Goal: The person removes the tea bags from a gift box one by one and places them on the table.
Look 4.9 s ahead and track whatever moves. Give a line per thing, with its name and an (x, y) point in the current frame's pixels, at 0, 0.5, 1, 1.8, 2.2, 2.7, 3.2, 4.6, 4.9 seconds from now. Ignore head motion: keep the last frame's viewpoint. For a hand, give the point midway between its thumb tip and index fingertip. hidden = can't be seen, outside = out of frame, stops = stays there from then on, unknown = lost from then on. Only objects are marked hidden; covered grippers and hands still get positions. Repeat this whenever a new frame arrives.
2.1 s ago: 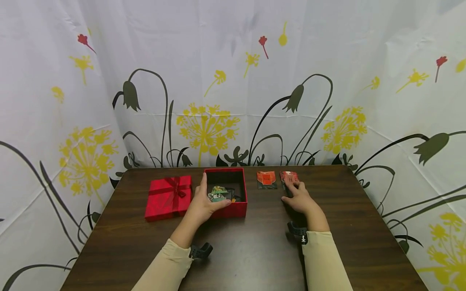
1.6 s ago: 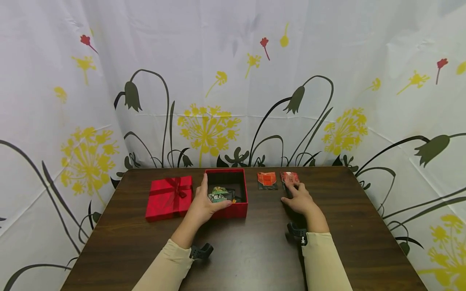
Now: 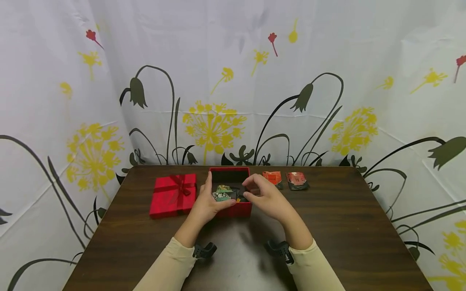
light green tea bag: (225, 190) (225, 190) (225, 190) (225, 190) (221, 193) (222, 194) (222, 195) (226, 184) (226, 176)
right hand: (234, 189) (221, 183) (220, 184) (216, 188) (217, 191) (218, 192) (216, 192) (219, 175) (222, 170)

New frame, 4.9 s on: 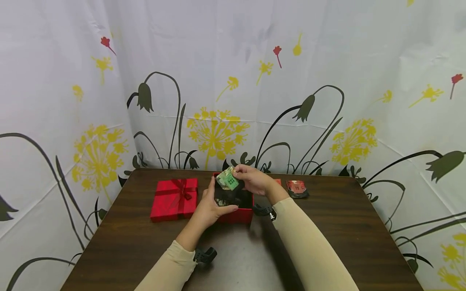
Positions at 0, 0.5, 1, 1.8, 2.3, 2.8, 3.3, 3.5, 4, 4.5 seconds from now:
light green tea bag: (229, 180) (232, 176) (234, 182) (280, 168) (312, 173) (330, 173) (322, 182) (320, 193) (320, 192) (323, 187)
right hand: (224, 174) (227, 173) (234, 182) (279, 172) (309, 173) (320, 177) (317, 185) (314, 192) (311, 194) (307, 192)

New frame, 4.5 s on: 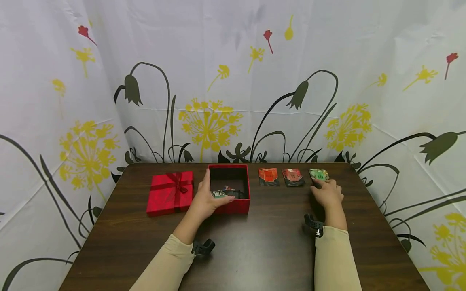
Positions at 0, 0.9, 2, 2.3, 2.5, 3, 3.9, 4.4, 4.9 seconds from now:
right hand: (303, 181) (303, 179) (274, 164) (254, 167) (239, 169) (215, 177) (208, 182) (209, 190) (211, 195)

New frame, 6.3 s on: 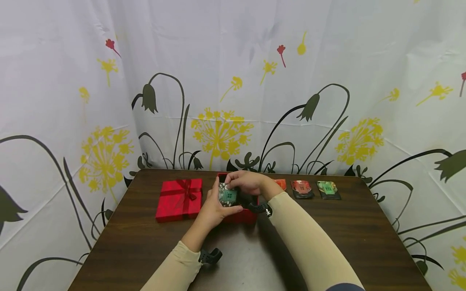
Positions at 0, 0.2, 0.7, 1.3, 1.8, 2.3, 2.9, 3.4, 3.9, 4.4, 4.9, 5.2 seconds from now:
teal tea bag: (229, 195) (230, 193) (232, 178) (233, 182) (239, 188) (246, 192) (250, 200) (262, 208) (273, 210) (288, 212) (283, 213) (281, 212)
right hand: (218, 187) (217, 183) (223, 172) (227, 178) (233, 182) (239, 190) (246, 197) (255, 208) (267, 208) (279, 211) (275, 214) (273, 214)

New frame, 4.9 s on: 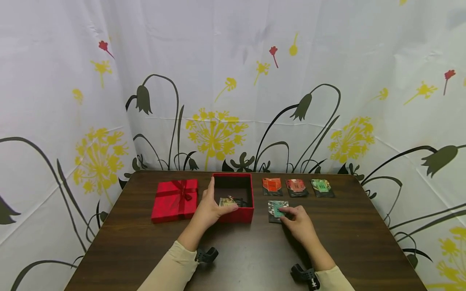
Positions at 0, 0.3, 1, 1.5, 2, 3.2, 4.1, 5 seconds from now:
right hand: (270, 212) (268, 213) (268, 212) (269, 212) (269, 211) (261, 186) (227, 170) (214, 184)

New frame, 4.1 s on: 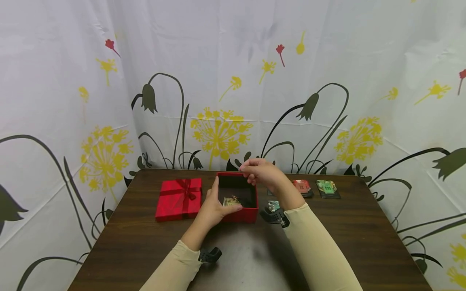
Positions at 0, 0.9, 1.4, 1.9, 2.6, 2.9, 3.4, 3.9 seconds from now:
right hand: (231, 170) (218, 184) (218, 190) (221, 196) (223, 199) (222, 201) (220, 193) (218, 187)

